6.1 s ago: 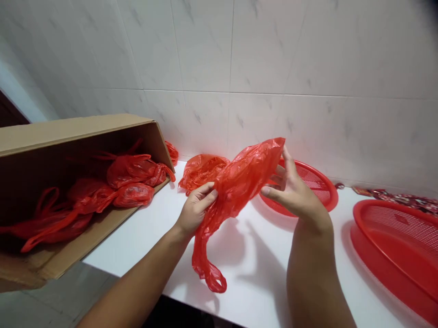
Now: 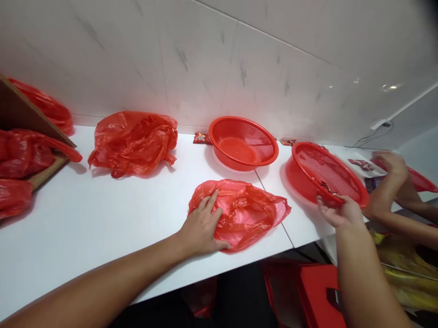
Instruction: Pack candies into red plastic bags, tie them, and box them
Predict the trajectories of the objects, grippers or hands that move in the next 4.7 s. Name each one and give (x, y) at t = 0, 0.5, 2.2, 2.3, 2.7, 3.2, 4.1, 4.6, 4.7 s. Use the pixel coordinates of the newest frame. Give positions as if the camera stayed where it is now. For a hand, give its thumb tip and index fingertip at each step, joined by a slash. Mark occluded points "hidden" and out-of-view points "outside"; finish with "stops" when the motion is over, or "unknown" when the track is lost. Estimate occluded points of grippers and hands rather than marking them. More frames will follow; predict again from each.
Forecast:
red plastic bag with handles: (238, 213) (239, 221) (242, 212) (240, 211) (239, 209) (241, 207) (228, 186) (207, 161) (207, 161)
large red mesh basket: (325, 177) (284, 151) hidden (329, 183) (331, 179) stops
bunch of wrapped candies: (327, 189) (285, 166) (233, 212) (233, 212) (233, 212) (234, 210) hidden hidden hidden
left hand: (227, 249)/(221, 218) (229, 255)/(222, 221) (213, 226)/(226, 195) (212, 221)/(223, 191) (205, 213)/(213, 185) (166, 149)/(161, 140) (253, 149)/outside unknown
right hand: (334, 197)/(331, 191) (292, 197)/(286, 200) unknown

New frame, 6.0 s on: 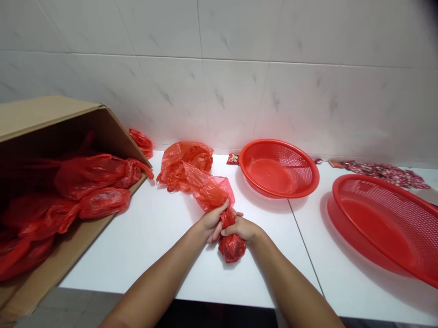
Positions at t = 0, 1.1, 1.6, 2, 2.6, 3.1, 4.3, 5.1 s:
red plastic bag with handles: (222, 214) (231, 240) (206, 247) (229, 215) (209, 224) (234, 274) (223, 226) (219, 229)
left hand: (229, 198)/(229, 213) (237, 243)/(233, 236) (218, 252)/(211, 258) (204, 187)/(223, 185) (234, 236)/(227, 219) (243, 290)/(231, 271) (216, 237)/(223, 235) (222, 235)/(220, 215)
right hand: (222, 236)/(219, 238) (232, 254)/(231, 260) (240, 228)/(234, 233) unknown

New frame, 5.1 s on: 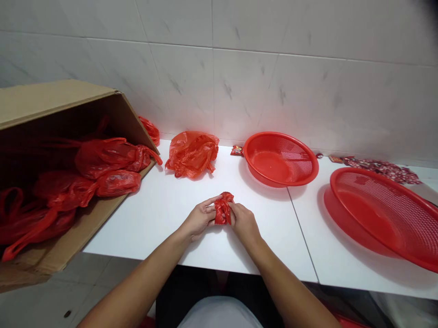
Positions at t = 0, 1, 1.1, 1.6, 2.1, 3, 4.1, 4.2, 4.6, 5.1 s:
red plastic bag with handles: (223, 209) (227, 203) (228, 205) (225, 209) (231, 224) (225, 229) (66, 171) stops
crumpled red plastic bag: (192, 154) (192, 154) (192, 154) (192, 154) (192, 154) (192, 154) (190, 152) (190, 150) (218, 156) (243, 189)
left hand: (226, 212)/(224, 197) (229, 208)/(224, 194) (231, 213)/(226, 195) (226, 215)/(219, 204) (227, 227)/(226, 201) (223, 233)/(223, 210) (196, 164)/(197, 158) (193, 156)/(195, 153) (216, 182)/(225, 180) (227, 206)/(230, 203)
right hand: (229, 210)/(221, 207) (231, 213)/(226, 212) (231, 214)/(227, 214) (230, 222)/(228, 212) (227, 226)/(224, 219) (226, 233)/(221, 206) (241, 209)/(239, 204) (242, 208)/(240, 204) (247, 206)/(242, 193) (258, 198)/(259, 191)

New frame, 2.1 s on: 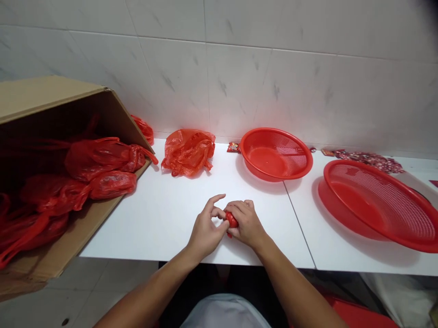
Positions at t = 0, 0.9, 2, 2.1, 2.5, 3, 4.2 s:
red plastic bag with handles: (231, 220) (225, 225) (54, 174) stops
crumpled red plastic bag: (188, 152) (188, 152) (185, 150) (186, 148) (216, 151) (242, 185) (242, 232)
left hand: (227, 223)/(225, 197) (224, 229)/(222, 207) (192, 163)/(192, 157) (188, 155)/(190, 152) (214, 180)/(223, 177) (226, 203)/(228, 200) (248, 187)/(246, 170)
right hand: (227, 222)/(224, 215) (226, 229)/(219, 203) (239, 204)/(237, 201) (241, 204)/(238, 200) (245, 201)/(240, 189) (255, 193)/(257, 187) (277, 179)/(271, 175)

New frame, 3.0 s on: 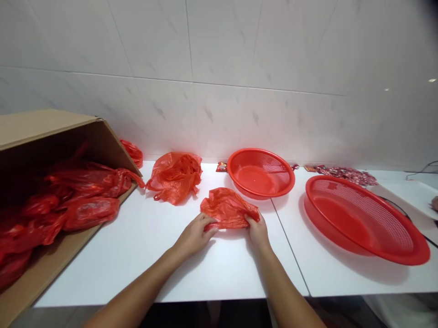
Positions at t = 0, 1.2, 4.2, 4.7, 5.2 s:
crumpled red plastic bag: (229, 209) (223, 262) (253, 256) (254, 252) (253, 258)
handful of wrapped candies: hidden (382, 245) hidden (353, 228) (362, 219)
left hand: (214, 229)/(217, 225) (231, 212)/(228, 194) (221, 260)/(229, 250) (224, 259)/(229, 251) (221, 269)/(230, 253)
right hand: (244, 216)/(245, 209) (259, 202)/(255, 197) unknown

